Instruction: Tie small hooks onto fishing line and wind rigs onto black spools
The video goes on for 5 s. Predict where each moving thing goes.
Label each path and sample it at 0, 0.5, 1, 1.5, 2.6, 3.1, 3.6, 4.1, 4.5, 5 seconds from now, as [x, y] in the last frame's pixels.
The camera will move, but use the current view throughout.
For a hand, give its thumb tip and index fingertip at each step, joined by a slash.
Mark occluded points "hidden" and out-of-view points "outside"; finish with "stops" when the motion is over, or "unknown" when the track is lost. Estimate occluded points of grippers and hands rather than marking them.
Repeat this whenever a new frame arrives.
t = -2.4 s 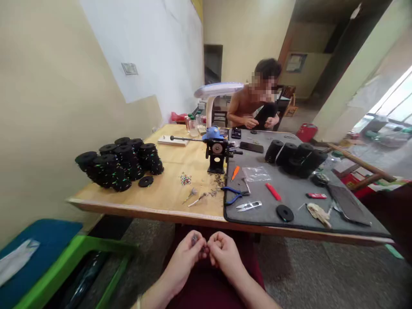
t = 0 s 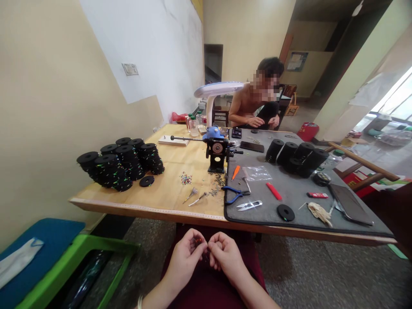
dark wire bundle of small line stoppers: [196, 245] [201, 247] [201, 248] [200, 248] [183, 242] [190, 240] [191, 240] [183, 222] [177, 210] [171, 197]
left hand: [208, 242]/[204, 244] [212, 250]/[208, 247] [212, 249]/[209, 249] [210, 247]/[209, 254] [198, 237]/[197, 237] [207, 238]/[204, 246] [206, 236]/[204, 244] [179, 204]/[181, 199] [178, 195]/[181, 184] [205, 200]/[207, 198]
right hand: [207, 240]/[210, 246] [213, 235]/[215, 241] [215, 233]/[217, 240] [212, 237]/[215, 243] [215, 242]/[217, 247] [213, 240]/[211, 250] [204, 239]/[204, 238] [212, 231]/[218, 238] [216, 229]/[220, 238] [219, 230]/[223, 238]

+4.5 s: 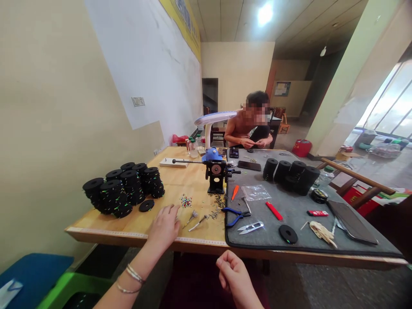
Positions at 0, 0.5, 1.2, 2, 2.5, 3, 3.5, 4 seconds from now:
dark wire bundle of small line stoppers: [177, 235] [171, 221] stops
white-handled bundle of small line stoppers: [200, 222] [205, 218] [210, 274] [208, 270] [203, 267] [202, 265] [204, 268] [205, 271]
left hand: [178, 219]/[181, 207] [205, 223]/[207, 221] [216, 270]/[208, 274] [215, 267]/[212, 272] [212, 263]/[208, 268] [211, 265]/[208, 268] [212, 269]/[211, 273] [216, 273]/[212, 275]
right hand: [217, 256]/[222, 266] [221, 256]/[225, 266] [212, 261]/[218, 271] [213, 262]/[217, 272] [208, 274]/[213, 285] [210, 271]/[214, 282] [212, 265]/[215, 273] [217, 260]/[219, 269]

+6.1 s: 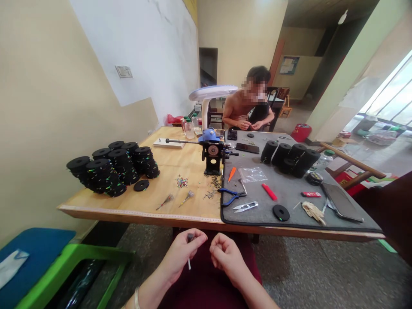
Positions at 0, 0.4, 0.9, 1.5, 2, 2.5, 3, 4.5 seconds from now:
white-handled bundle of small line stoppers: [191, 245] [191, 240] [195, 242] [205, 246] stops
left hand: [207, 235]/[206, 242] [206, 237]/[204, 245] [205, 239]/[207, 234] [210, 242]/[204, 246] stops
right hand: [209, 247]/[213, 250] [205, 249]/[206, 247] [207, 239]/[211, 246] stops

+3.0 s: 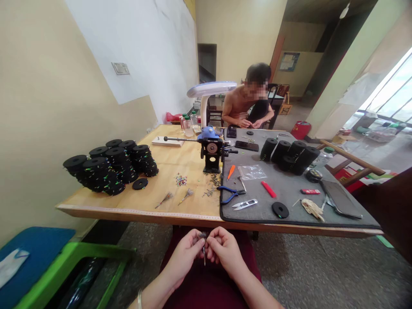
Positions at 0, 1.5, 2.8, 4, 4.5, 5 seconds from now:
white-handled bundle of small line stoppers: [204, 243] [204, 242] [198, 239] [201, 242] [200, 243] [196, 238]
right hand: [207, 235]/[211, 241] [207, 234]/[212, 241] [205, 244]/[209, 251] [213, 232]/[217, 241] [209, 237]/[215, 244] [210, 250]/[212, 252]

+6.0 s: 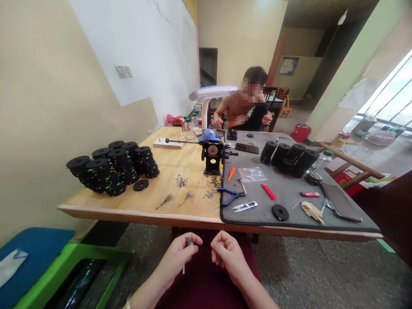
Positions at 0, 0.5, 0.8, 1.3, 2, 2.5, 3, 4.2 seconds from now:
white-handled bundle of small line stoppers: [187, 246] [189, 242] [189, 239] [191, 239] [191, 209] [194, 201] [186, 205] [186, 205]
left hand: [200, 246]/[201, 244] [205, 233]/[203, 241] [205, 232]/[202, 241] [206, 236]/[205, 244] [196, 212]/[195, 210] [195, 206]/[195, 191] [172, 209]/[173, 207] [229, 267]/[242, 251]
right hand: [211, 241]/[215, 246] [209, 243]/[211, 248] [226, 229]/[221, 226] [204, 235]/[205, 233] [215, 227]/[220, 232] [217, 227]/[222, 234] [217, 228]/[222, 235] [265, 211]/[268, 214]

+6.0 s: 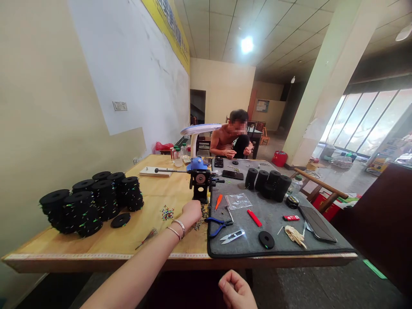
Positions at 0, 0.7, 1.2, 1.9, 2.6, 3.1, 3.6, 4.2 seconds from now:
tiny metal rig fitting: hidden [200, 241] [197, 285] stops
left hand: [203, 210]/[200, 206] [201, 241]/[200, 241] [197, 282]/[194, 282] stops
right hand: [222, 279]/[225, 287] [213, 283]/[217, 295] [196, 297]/outside stops

